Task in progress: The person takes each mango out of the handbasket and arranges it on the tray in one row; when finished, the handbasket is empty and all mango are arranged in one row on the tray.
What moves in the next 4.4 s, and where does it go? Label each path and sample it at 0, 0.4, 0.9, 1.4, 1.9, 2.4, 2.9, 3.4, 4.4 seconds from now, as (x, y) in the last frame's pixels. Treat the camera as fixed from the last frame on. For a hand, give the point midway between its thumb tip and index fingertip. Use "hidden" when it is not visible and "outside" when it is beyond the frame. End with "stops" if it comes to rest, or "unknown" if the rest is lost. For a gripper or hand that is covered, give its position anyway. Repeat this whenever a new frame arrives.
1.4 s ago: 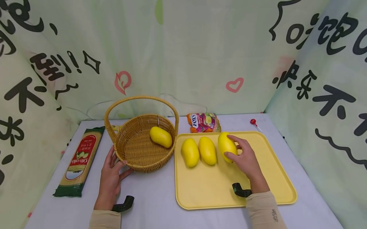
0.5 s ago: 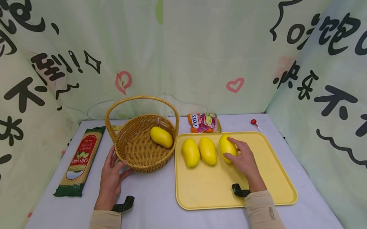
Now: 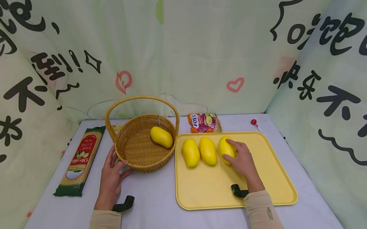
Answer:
right hand: (229, 146) (228, 147) (227, 148) (228, 146) (229, 146) (211, 145) (178, 142) (165, 138) (158, 136)

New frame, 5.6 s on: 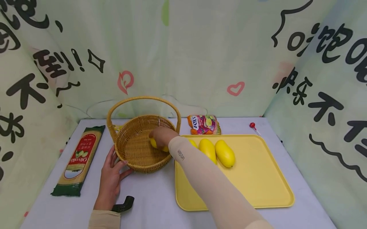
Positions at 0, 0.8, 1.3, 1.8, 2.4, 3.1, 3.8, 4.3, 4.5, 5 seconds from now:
yellow mango: (160, 142) (160, 141) (158, 141) (162, 144) (178, 155) (203, 162) (220, 162) (228, 160) (231, 158) (240, 154)
right hand: (160, 141) (157, 140) (157, 138) (162, 140) (179, 150) (204, 156) (221, 155) (229, 152) (232, 151) (242, 147)

